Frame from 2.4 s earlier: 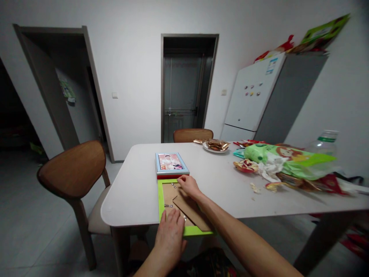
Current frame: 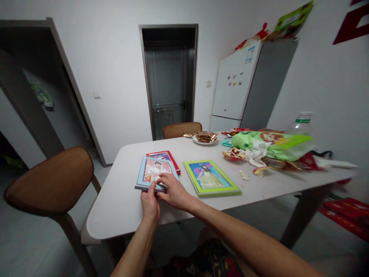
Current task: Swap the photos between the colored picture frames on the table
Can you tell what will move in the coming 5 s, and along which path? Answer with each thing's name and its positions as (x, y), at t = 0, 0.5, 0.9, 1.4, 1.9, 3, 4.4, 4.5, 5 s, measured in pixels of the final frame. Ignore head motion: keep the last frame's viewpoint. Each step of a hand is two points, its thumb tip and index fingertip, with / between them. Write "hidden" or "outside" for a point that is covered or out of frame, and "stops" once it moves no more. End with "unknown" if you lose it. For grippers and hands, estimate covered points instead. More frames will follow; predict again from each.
light blue picture frame: (157, 172) (172, 200) (171, 208) (170, 209) (170, 209) (168, 210) (170, 209) stops
brown backing board with stand: hidden (171, 203) (170, 208) (169, 209) (168, 209) (165, 211) (167, 207) (166, 204) (131, 211)
pink couple photo with cream backing paper: (157, 171) hidden hidden hidden hidden hidden hidden hidden (171, 205)
left hand: (154, 181)/(154, 176) (177, 235)/(185, 212) (172, 246)/(165, 218) (171, 247)/(167, 230) (170, 249)/(164, 235) (170, 249)/(164, 237) (169, 236)/(164, 220) (161, 223)/(156, 208) (123, 213)/(120, 205)
right hand: (159, 191)/(156, 182) (187, 195)/(178, 188) (187, 206)/(180, 195) (188, 202)/(184, 195) (180, 196)/(177, 195) (171, 231)/(167, 227) (175, 209)/(169, 200) (173, 207)/(167, 198) (183, 199)/(182, 189)

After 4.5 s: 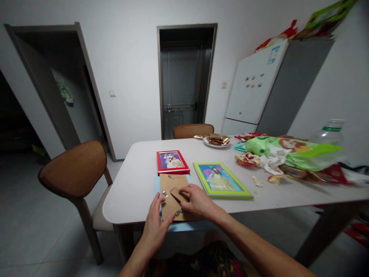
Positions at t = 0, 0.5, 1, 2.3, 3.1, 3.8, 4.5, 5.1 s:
brown backing board with stand: (178, 198) (145, 201) (141, 204) (134, 203) (134, 203) (134, 203) (139, 204) (152, 199)
pink couple photo with cream backing paper: hidden (179, 201) (183, 199) (156, 202) (161, 192) (180, 201) (183, 197) (183, 197)
left hand: (171, 215)/(167, 201) (136, 202)/(133, 195) (133, 201)/(129, 194) (147, 215)/(144, 204) (155, 196)/(157, 190) (173, 226)/(170, 209) (131, 231)/(132, 208) (148, 219)/(146, 202)
right hand: (182, 203)/(177, 194) (192, 196)/(191, 187) (198, 193)/(196, 179) (192, 194)/(191, 187) (177, 190)/(177, 181) (189, 188)/(184, 182) (158, 210)/(157, 198) (167, 216)/(159, 200)

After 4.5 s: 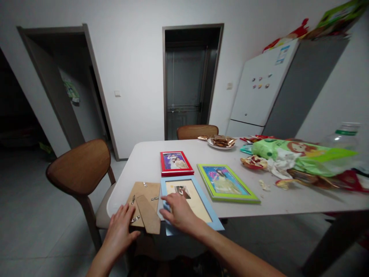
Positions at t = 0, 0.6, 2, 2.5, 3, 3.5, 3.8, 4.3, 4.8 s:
brown backing board with stand: (144, 204) (157, 200) (187, 202) (188, 202) (186, 198) (186, 200) (184, 203) (184, 203) (182, 200)
left hand: (135, 231)/(136, 207) (152, 220)/(150, 203) (186, 236)/(184, 216) (187, 237)/(184, 218) (186, 237)/(184, 224) (185, 238)/(183, 223) (186, 238)/(184, 221) (186, 239)/(183, 217) (177, 237)/(177, 213)
right hand: (162, 210)/(161, 198) (172, 217)/(163, 201) (199, 195)/(198, 197) (197, 197)/(194, 195) (174, 202)/(174, 207) (173, 198)/(172, 199) (178, 183)/(179, 184) (178, 180)/(180, 181) (189, 224)/(184, 225)

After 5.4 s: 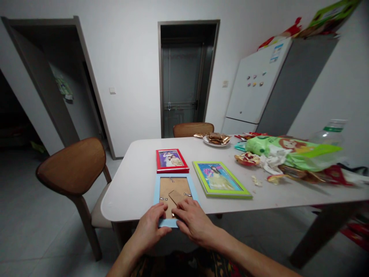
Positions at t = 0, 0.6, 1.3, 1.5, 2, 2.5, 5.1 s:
light blue picture frame: (178, 199) (178, 200) (177, 200) (176, 201) (178, 199) (177, 200) (219, 178)
left hand: (167, 230)/(169, 209) (167, 230)/(169, 208) (168, 230)/(169, 208) (167, 230)/(169, 210) (166, 228)/(169, 213) (169, 232)/(172, 220) (166, 180)/(166, 180)
right hand: (178, 222)/(174, 216) (179, 225)/(174, 221) (178, 222)/(176, 225) (191, 213)/(183, 208) (210, 206)/(205, 204) (216, 210)/(209, 206) (170, 178)/(170, 175)

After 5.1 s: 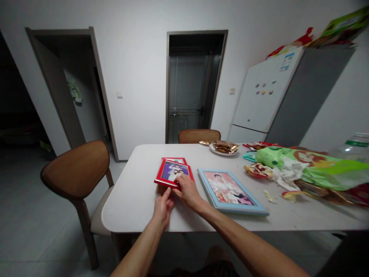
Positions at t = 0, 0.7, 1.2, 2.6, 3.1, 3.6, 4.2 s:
red picture frame: (174, 174) (176, 186) (185, 216) (181, 218) stops
brown backing board with stand: hidden hidden (187, 219) (181, 218) (180, 217) stops
purple wedding photo with cream backing paper: (174, 172) (178, 183) hidden hidden hidden hidden hidden
left hand: (172, 189)/(171, 189) (184, 204)/(179, 192) (193, 256)/(200, 237) (177, 259)/(173, 241) stops
right hand: (176, 188)/(175, 184) (181, 211)/(182, 200) unknown

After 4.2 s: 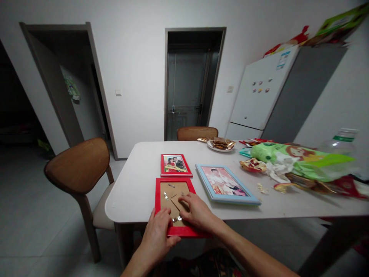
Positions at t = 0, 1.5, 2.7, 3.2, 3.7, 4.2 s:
red picture frame: (179, 206) (186, 203) stops
brown backing board with stand: (178, 203) (135, 203) stops
purple wedding photo with cream backing paper: hidden (181, 198) (157, 202) (157, 201) (156, 189) (190, 200)
left hand: (177, 242)/(174, 227) (173, 219)/(170, 200) (143, 216)/(142, 208) (161, 225)/(163, 207) (153, 193)/(155, 187) (167, 214)/(166, 200)
right hand: (183, 212)/(179, 201) (198, 198)/(197, 182) (200, 202)/(199, 199) (175, 202)/(173, 190) (174, 188)/(172, 183) (200, 192)/(192, 186)

